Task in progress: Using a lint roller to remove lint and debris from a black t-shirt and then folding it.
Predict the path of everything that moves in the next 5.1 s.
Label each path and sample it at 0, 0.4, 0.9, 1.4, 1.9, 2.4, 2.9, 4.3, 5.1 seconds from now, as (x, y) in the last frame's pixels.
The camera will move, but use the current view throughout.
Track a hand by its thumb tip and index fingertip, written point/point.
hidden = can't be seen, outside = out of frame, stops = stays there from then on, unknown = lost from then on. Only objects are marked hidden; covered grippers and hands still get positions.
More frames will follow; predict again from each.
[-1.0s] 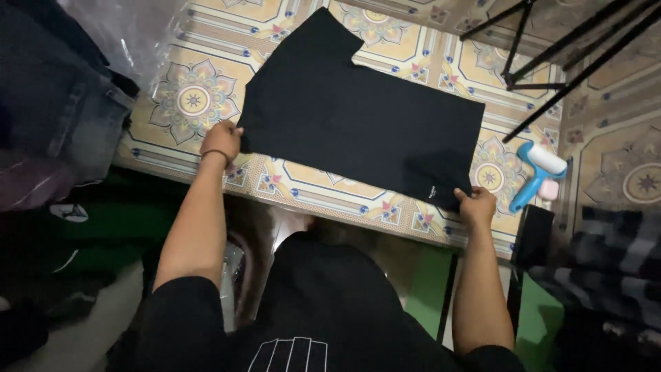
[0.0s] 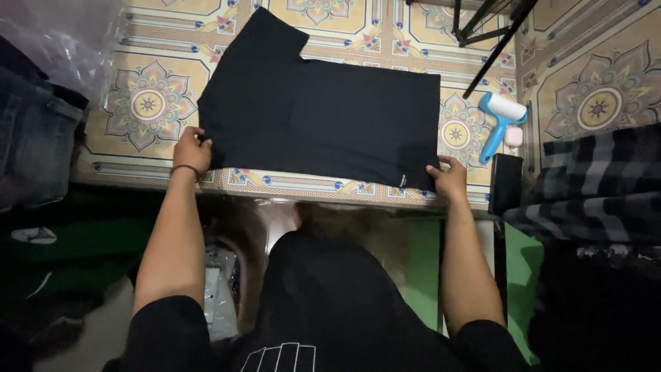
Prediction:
left hand: (208, 140)/(203, 133) (205, 140)/(200, 134) (198, 138)/(193, 134) (239, 159)/(228, 150) (256, 144)/(248, 132) (247, 136)/(241, 129) (220, 139)/(216, 126) (224, 120)/(213, 123) (242, 132)/(240, 117)
right hand: (429, 164)/(440, 156) (431, 165)/(443, 153) (435, 154)/(448, 144) (331, 153)/(334, 136) (275, 113)/(276, 95) (251, 113)/(245, 104) (274, 153)/(263, 148) (278, 131)/(286, 120) (255, 143)/(249, 123)

